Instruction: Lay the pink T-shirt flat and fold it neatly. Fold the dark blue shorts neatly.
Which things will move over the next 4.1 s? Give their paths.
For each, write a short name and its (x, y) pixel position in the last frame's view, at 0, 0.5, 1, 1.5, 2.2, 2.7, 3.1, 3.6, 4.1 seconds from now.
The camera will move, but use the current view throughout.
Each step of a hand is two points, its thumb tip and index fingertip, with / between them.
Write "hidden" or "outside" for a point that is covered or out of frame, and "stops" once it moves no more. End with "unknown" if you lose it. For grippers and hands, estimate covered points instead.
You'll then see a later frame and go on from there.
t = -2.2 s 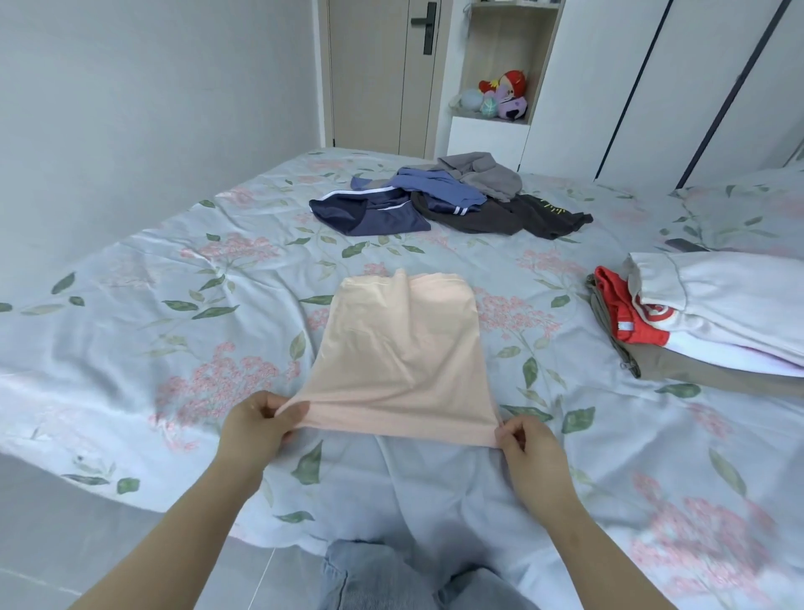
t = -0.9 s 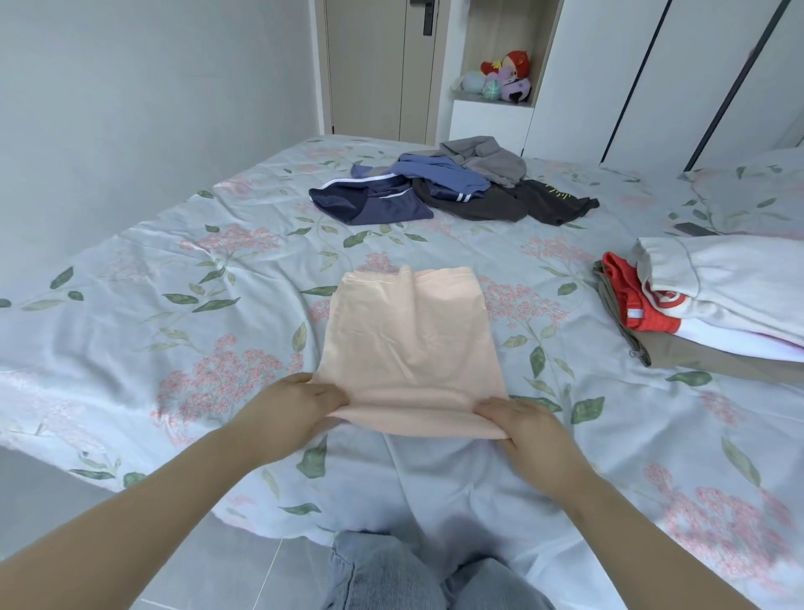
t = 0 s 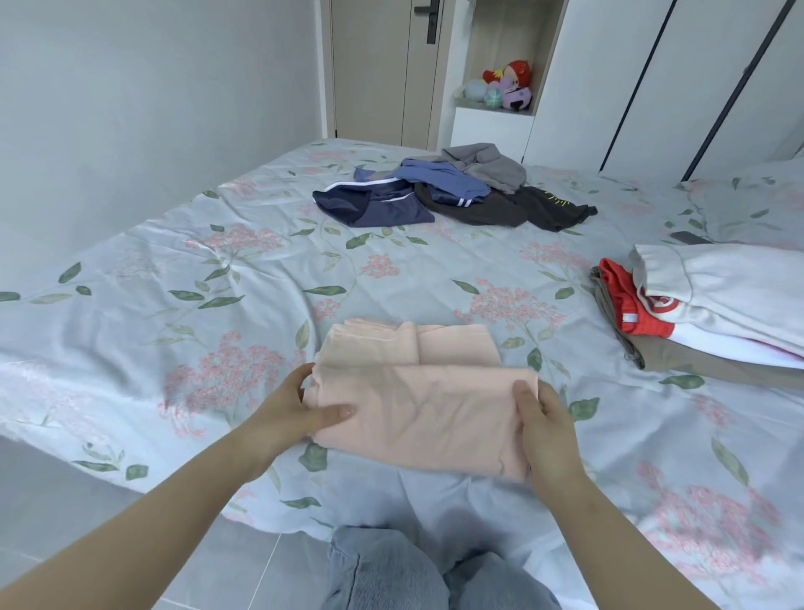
pink T-shirt: (421, 402) (421, 357) (415, 344) (411, 375) (402, 416) (503, 362) (665, 351) (689, 346) (748, 345)
left hand: (357, 406)/(337, 366) (335, 303)/(316, 285) (332, 304)/(337, 283) (352, 346)/(316, 331) (354, 308)/(343, 310) (469, 164)/(449, 171) (684, 177)/(656, 178) (697, 195)/(679, 191) (533, 192)/(524, 187)
right hand: (520, 380)/(506, 379) (505, 317)/(500, 308) (500, 317)/(503, 334) (484, 376)/(512, 374) (482, 328)/(483, 334) (658, 196)/(656, 212) outside outside (612, 192)/(605, 191)

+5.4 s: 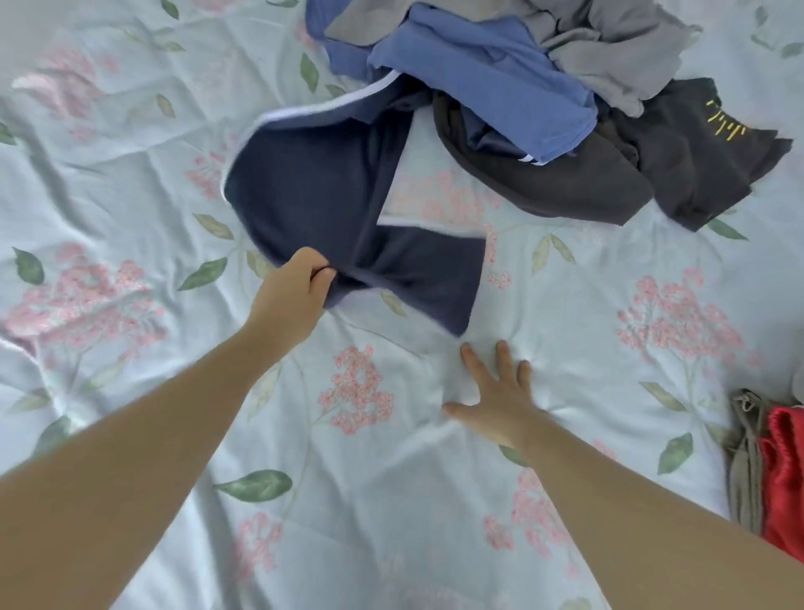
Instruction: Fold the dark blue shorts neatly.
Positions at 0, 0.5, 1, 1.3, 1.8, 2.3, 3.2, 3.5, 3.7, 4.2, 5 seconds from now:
navy pants with white stripes: (337, 211) (420, 419) outside hidden hidden hidden hidden hidden hidden hidden hidden
left hand: (321, 265)/(322, 278) (264, 329)/(320, 370) unknown
right hand: (442, 399)/(463, 339) (566, 476)/(536, 453) unknown

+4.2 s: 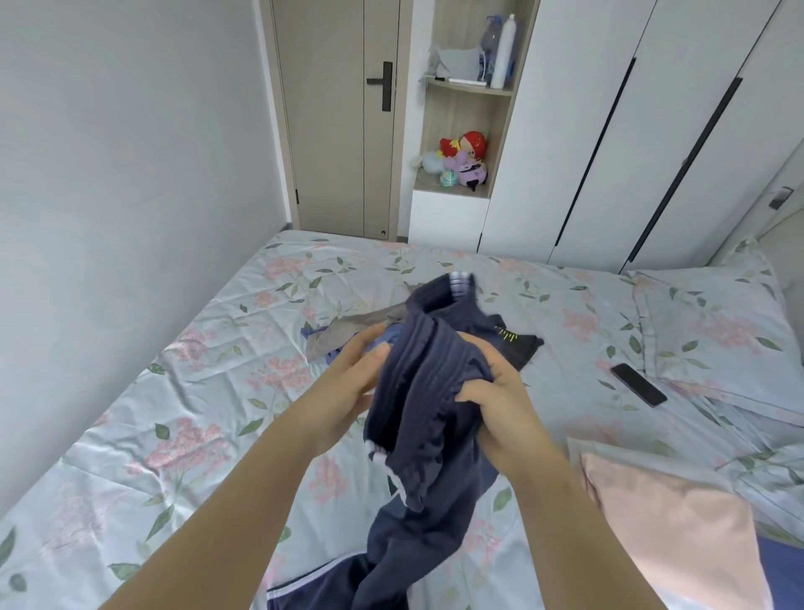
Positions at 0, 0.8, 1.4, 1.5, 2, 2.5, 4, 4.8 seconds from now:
navy pants with white stripes: (427, 428) (379, 370) (386, 85) (390, 35) (392, 115) (397, 203) (387, 292) (347, 243)
left hand: (392, 340)/(397, 328) (352, 241)/(406, 232) outside outside outside outside (317, 189)/(332, 175) (248, 4)/(257, 16)
right hand: (444, 388)/(438, 337) (411, 310)/(420, 285) outside outside outside outside/(511, 6) (412, 181)/(404, 169) outside/(467, 19)

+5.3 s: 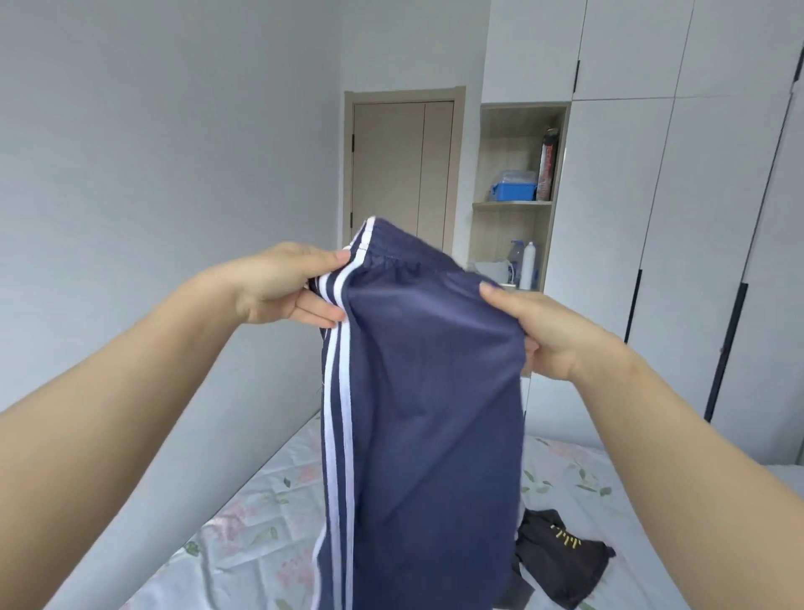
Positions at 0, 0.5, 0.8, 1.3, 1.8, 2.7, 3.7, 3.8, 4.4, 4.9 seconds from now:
navy pants with white stripes: (423, 421) (416, 414) (419, 399) (394, 454) (327, 327) outside outside outside outside outside
left hand: (350, 255)/(359, 274) (354, 251)/(360, 260) (338, 235)/(354, 257) (316, 309)/(328, 329) (248, 153)/(270, 155) outside outside outside outside outside
right hand: (477, 287)/(499, 312) (471, 254)/(464, 256) (469, 250)/(472, 260) (427, 316)/(425, 317) (403, 185)/(395, 172) outside outside outside outside outside

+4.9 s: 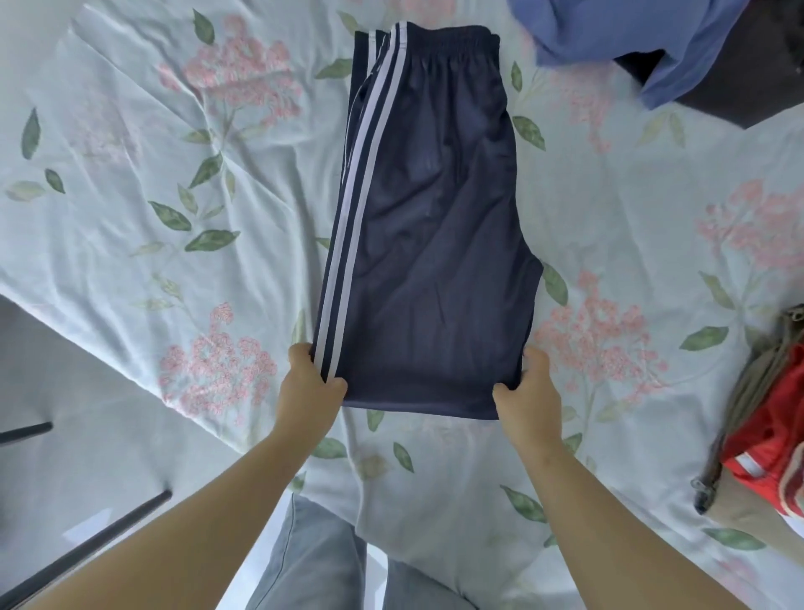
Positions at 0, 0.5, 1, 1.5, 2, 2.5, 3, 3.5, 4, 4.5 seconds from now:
navy pants with white stripes: (427, 239) (428, 239) (414, 299) (430, 252) (421, 249) (427, 219) (416, 243) (412, 358) (431, 319) (418, 337)
left hand: (329, 380)/(318, 350) (337, 434)/(351, 369) (326, 408)/(301, 414) (356, 163)/(364, 162) (361, 206)/(330, 187) (373, 166)/(318, 142) (370, 218)/(368, 229) (357, 295)/(345, 287) (397, 248)/(369, 200) (383, 309)/(386, 316)
right hand: (502, 389)/(505, 355) (467, 444)/(455, 386) (471, 436)/(484, 435) (518, 200)/(519, 193) (493, 234)/(521, 233) (499, 195)/(558, 191) (457, 253)/(461, 256) (471, 385)/(481, 386) (498, 328)/(530, 312) (458, 378)/(460, 363)

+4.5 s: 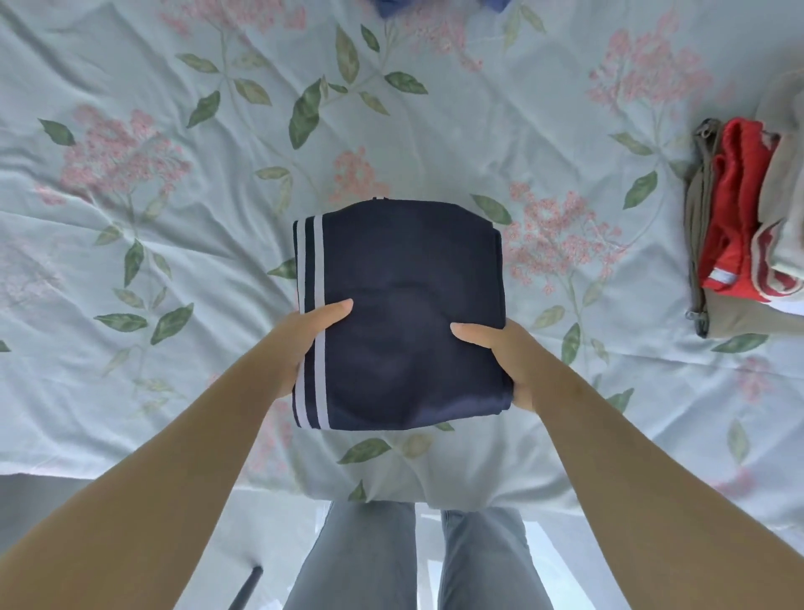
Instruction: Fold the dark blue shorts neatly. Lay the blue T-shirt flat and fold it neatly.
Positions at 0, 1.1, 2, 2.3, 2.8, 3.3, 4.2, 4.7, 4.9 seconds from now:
navy pants with white stripes: (400, 314) outside outside outside outside outside hidden hidden hidden
blue T-shirt: (408, 5) (408, 5) (408, 5) (408, 5) (408, 5) (408, 5) (408, 5) (408, 5) outside
left hand: (354, 304)/(360, 309) outside outside outside outside (719, 520)/(678, 425) (382, 181)/(369, 131) (394, 191)/(363, 123) (392, 193)/(361, 124)
right hand: (448, 329)/(444, 316) outside outside outside outside (789, 499)/(760, 389) (484, 156)/(485, 118) (465, 32)/outside (462, 31)/outside

